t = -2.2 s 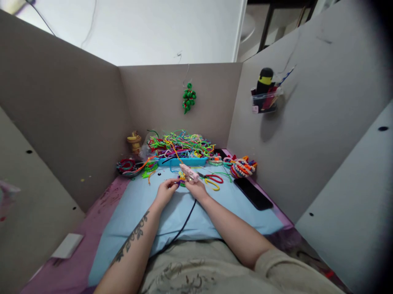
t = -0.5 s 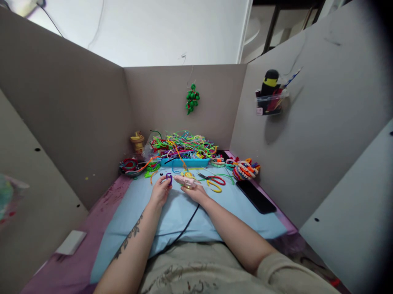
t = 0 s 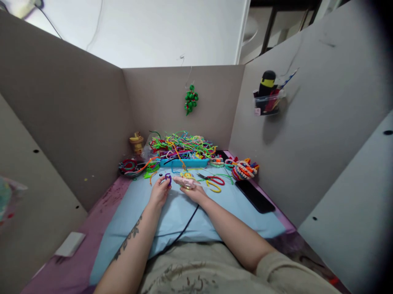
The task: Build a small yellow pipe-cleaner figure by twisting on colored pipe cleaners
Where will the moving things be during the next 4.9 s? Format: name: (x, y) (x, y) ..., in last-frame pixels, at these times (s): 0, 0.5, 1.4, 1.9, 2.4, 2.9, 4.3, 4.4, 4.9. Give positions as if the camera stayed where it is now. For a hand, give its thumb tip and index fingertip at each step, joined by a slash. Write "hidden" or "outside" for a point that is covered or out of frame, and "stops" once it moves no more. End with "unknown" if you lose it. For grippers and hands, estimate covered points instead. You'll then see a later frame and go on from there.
pink hot glue gun: (186, 183) (188, 181) (188, 175) (149, 176) (133, 185) (118, 194) stops
purple pipe-cleaner piece: (168, 177) (169, 177) (183, 188) (149, 187) (159, 179) (167, 171) (181, 177) stops
left hand: (171, 179)/(168, 177) (172, 179)/(169, 177) (185, 193)/(183, 190) (154, 190)/(151, 189) unknown
right hand: (182, 189)/(176, 179) (182, 186)/(179, 176) (196, 176)/(181, 177) (187, 180)/(177, 180) (187, 179)/(177, 180) (176, 189)/(177, 184) (184, 180)/(187, 180) stops

